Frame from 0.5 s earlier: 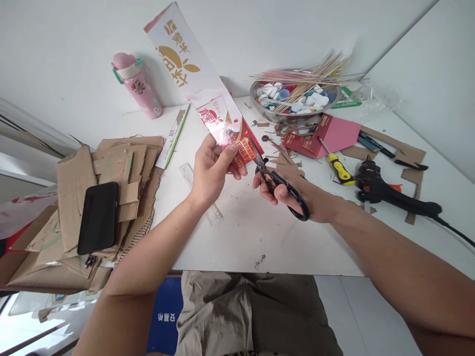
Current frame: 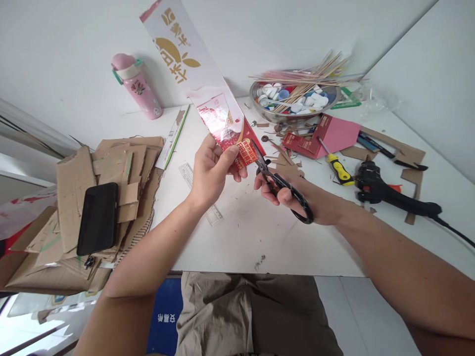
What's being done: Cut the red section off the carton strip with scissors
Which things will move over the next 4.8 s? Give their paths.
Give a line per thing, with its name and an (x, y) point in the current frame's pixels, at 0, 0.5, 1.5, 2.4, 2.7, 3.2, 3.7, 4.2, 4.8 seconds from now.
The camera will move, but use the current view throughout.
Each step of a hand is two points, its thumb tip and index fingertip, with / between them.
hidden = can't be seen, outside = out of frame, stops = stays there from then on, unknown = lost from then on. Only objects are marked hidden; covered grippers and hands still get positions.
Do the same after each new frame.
white carton strip with gold lettering: (198, 79) (193, 68) (188, 71) (206, 67) (209, 67) (203, 77) (212, 86) (211, 85) (220, 89)
black scissors: (279, 186) (275, 184) (272, 185) (280, 186) (278, 184) (270, 193) (274, 193) (271, 193) (275, 193)
left hand: (244, 138)/(230, 144) (241, 139)/(230, 140) (245, 135)/(233, 150) (265, 148)/(247, 166) (268, 149)/(250, 167) (243, 135)/(235, 161) (253, 143)/(242, 173) (254, 141)/(239, 174) (260, 147)/(240, 178)
right hand: (270, 188)/(256, 192) (269, 190)/(265, 193) (260, 190)/(271, 199) (271, 189)/(276, 197) (267, 186)/(273, 195) (258, 196)/(274, 208) (266, 194)/(271, 206) (262, 196)/(270, 205) (265, 192)/(272, 210)

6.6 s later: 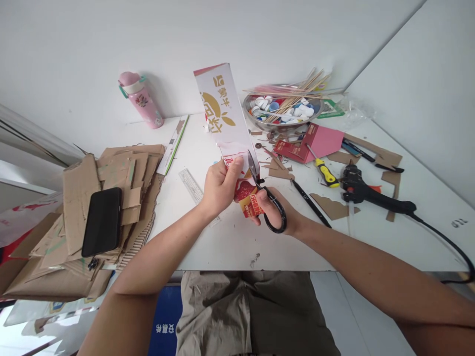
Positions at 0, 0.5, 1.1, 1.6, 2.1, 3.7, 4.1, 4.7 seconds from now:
white carton strip with gold lettering: (226, 127) (225, 122) (231, 125) (235, 127) (240, 132) (230, 153) (212, 143) (239, 149)
black scissors: (266, 195) (265, 195) (267, 194) (269, 192) (272, 192) (268, 189) (269, 187) (271, 183)
left hand: (251, 148)/(230, 181) (251, 149)/(231, 181) (260, 154)/(238, 188) (265, 157)/(241, 192) (271, 161)/(241, 201) (228, 139)/(214, 163) (208, 132)/(200, 149) (244, 151)/(233, 159)
right hand: (257, 191)/(250, 218) (256, 192)/(255, 213) (258, 190)/(255, 212) (261, 189)/(233, 210) (265, 186)/(233, 210) (257, 188)/(271, 199) unknown

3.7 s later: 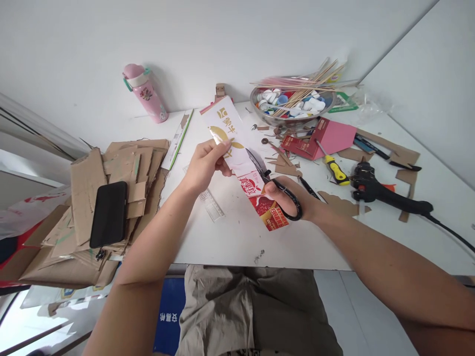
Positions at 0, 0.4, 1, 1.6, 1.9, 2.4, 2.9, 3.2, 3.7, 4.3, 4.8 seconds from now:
white carton strip with gold lettering: (236, 148) (218, 138) (247, 144) (248, 147) (245, 148) (245, 152) (246, 152) (244, 152) (223, 143) (239, 150) (232, 148)
black scissors: (276, 186) (276, 183) (276, 179) (275, 183) (273, 184) (274, 184) (274, 183) (272, 181) (291, 184) (359, 122) (331, 137)
left hand: (235, 133)/(220, 158) (214, 126)/(205, 144) (251, 146)/(240, 154) (255, 153)/(243, 157) (251, 156)/(248, 163) (254, 158)/(243, 163) (256, 159)/(248, 166) (254, 159)/(246, 165) (238, 147)/(228, 153) (251, 162)/(235, 158) (243, 158)/(225, 164)

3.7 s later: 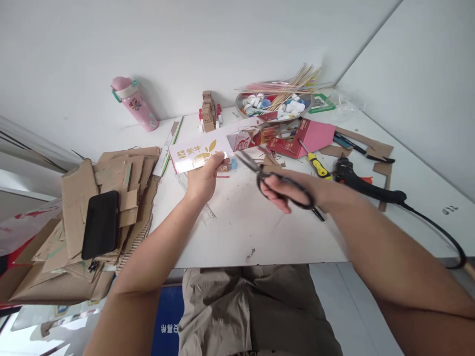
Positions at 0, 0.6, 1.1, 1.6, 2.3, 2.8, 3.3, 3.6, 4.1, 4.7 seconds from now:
white carton strip with gold lettering: (208, 148) (222, 153) (217, 152) (131, 161) (137, 162) stops
red carton piece: hidden (269, 156) (263, 163) (273, 147) (232, 133) (224, 146) (245, 164) (264, 179) (258, 184) (258, 184)
black scissors: (275, 183) (333, 124) (308, 139) (311, 138) (244, 123) (234, 138) (255, 150) (275, 161) (280, 169) (279, 172)
left hand: (223, 151)/(214, 157) (235, 164)/(220, 161) (229, 161)/(212, 167) (141, 129)/(145, 149) (219, 174)/(220, 163) (222, 177)/(222, 156) (220, 176)/(221, 162) (220, 173)/(216, 166) (219, 174)/(216, 163) (209, 155)/(208, 151)
right hand: (267, 176)/(275, 197) (273, 154)/(300, 146) (259, 167)/(294, 156) (265, 164)/(297, 151) (232, 141)/(238, 142) (224, 151)/(230, 150) unknown

